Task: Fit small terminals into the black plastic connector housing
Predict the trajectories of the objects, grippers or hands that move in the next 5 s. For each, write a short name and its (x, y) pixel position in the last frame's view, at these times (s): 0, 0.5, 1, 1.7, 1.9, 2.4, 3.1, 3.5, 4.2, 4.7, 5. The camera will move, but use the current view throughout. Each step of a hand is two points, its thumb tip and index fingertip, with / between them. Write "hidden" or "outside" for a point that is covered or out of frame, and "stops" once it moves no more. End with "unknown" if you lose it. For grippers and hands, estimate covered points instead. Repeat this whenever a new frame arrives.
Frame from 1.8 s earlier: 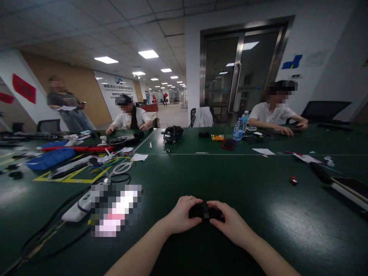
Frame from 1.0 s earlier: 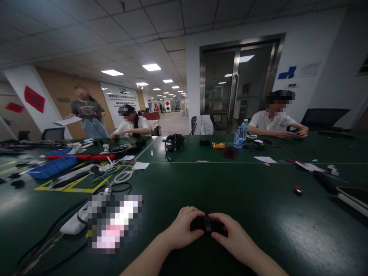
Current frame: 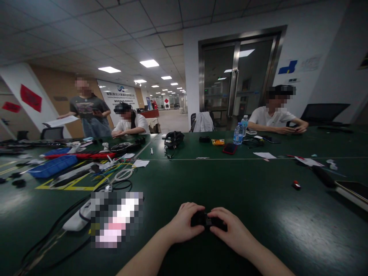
small gray terminal: hidden hidden hidden hidden hidden hidden hidden hidden (222, 201) (233, 191) (240, 188)
right hand: (213, 229)/(207, 218) (212, 228)/(206, 221) (212, 228)/(206, 221) (212, 228)/(206, 220) (213, 228)/(207, 220) (213, 230)/(207, 220) (212, 230)/(206, 222) (212, 228)/(207, 221) (223, 206)/(221, 198) (235, 197)/(233, 188) (241, 194)/(240, 185)

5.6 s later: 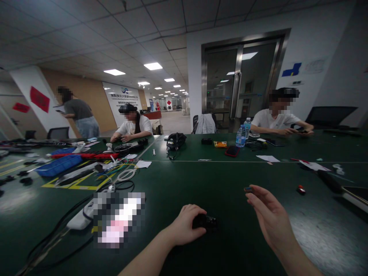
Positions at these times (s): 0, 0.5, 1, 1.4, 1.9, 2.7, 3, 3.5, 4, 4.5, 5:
small gray terminal: (248, 189) (249, 190) (249, 188) (250, 188) (250, 189) (224, 205) (218, 210) (209, 223) stops
right hand: (249, 194)/(249, 187) (249, 194)/(251, 187) (251, 193)/(251, 186) (251, 192)/(254, 184) (254, 192)/(255, 185) (225, 207)/(223, 201) (218, 216)/(217, 211) (211, 228)/(207, 222) stops

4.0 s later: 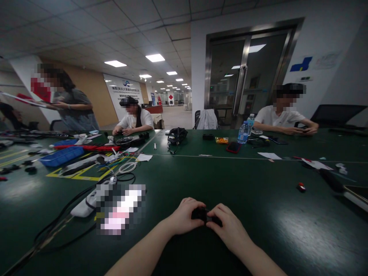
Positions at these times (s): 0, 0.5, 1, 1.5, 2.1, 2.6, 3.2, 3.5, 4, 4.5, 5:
left hand: (203, 226)/(207, 209) (203, 225)/(206, 209) (203, 226)/(206, 209) (203, 225)/(207, 209) (204, 225)/(206, 208) (203, 225)/(206, 208) (203, 223)/(205, 207) (202, 224)/(203, 200) (204, 223)/(205, 207) stops
right hand: (210, 223)/(207, 219) (209, 222)/(206, 218) (210, 221)/(206, 218) (209, 222)/(206, 218) (213, 222)/(206, 216) (212, 224)/(205, 218) (214, 223)/(209, 206) (214, 221)/(209, 204) (213, 221)/(208, 207) (213, 221)/(206, 212) (212, 221)/(207, 209)

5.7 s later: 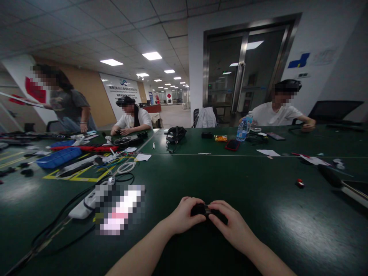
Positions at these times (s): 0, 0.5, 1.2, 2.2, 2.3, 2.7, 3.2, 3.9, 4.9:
small gray terminal: hidden hidden hidden (225, 195) (230, 192) (247, 183) (255, 182) (254, 182) (244, 184)
right hand: (211, 215)/(206, 209) (212, 218)/(207, 210) (212, 222)/(207, 211) (225, 200)/(225, 194) (230, 197)/(230, 189) (250, 187)/(247, 180) (258, 184)/(255, 178) (258, 182)/(255, 178) (247, 187)/(249, 182)

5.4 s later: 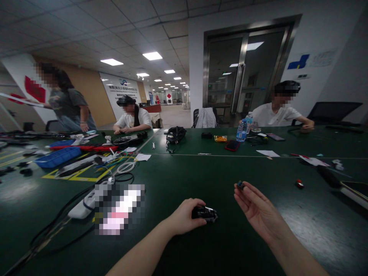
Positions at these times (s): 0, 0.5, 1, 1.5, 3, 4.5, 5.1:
small gray terminal: (240, 185) (237, 186) (234, 189) (221, 198) hidden hidden hidden
right hand: (244, 189)/(244, 183) (241, 190)/(239, 182) (237, 194)/(236, 185) (222, 205)/(220, 195) (214, 221)/(210, 202) (215, 216)/(210, 201) (214, 221)/(208, 209)

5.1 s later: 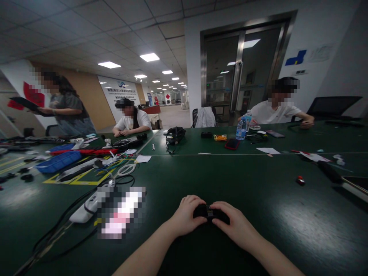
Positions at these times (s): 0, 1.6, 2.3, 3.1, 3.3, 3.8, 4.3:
smartphone with lit screen: (124, 212) (115, 195) (103, 190) (108, 191) (117, 193) (124, 199) (127, 209)
left hand: (206, 222)/(207, 206) (121, 213)/(92, 202) (116, 208)/(71, 203) (117, 211)/(77, 202) (121, 211)/(93, 199) (126, 215)/(105, 201) (127, 220)/(112, 208)

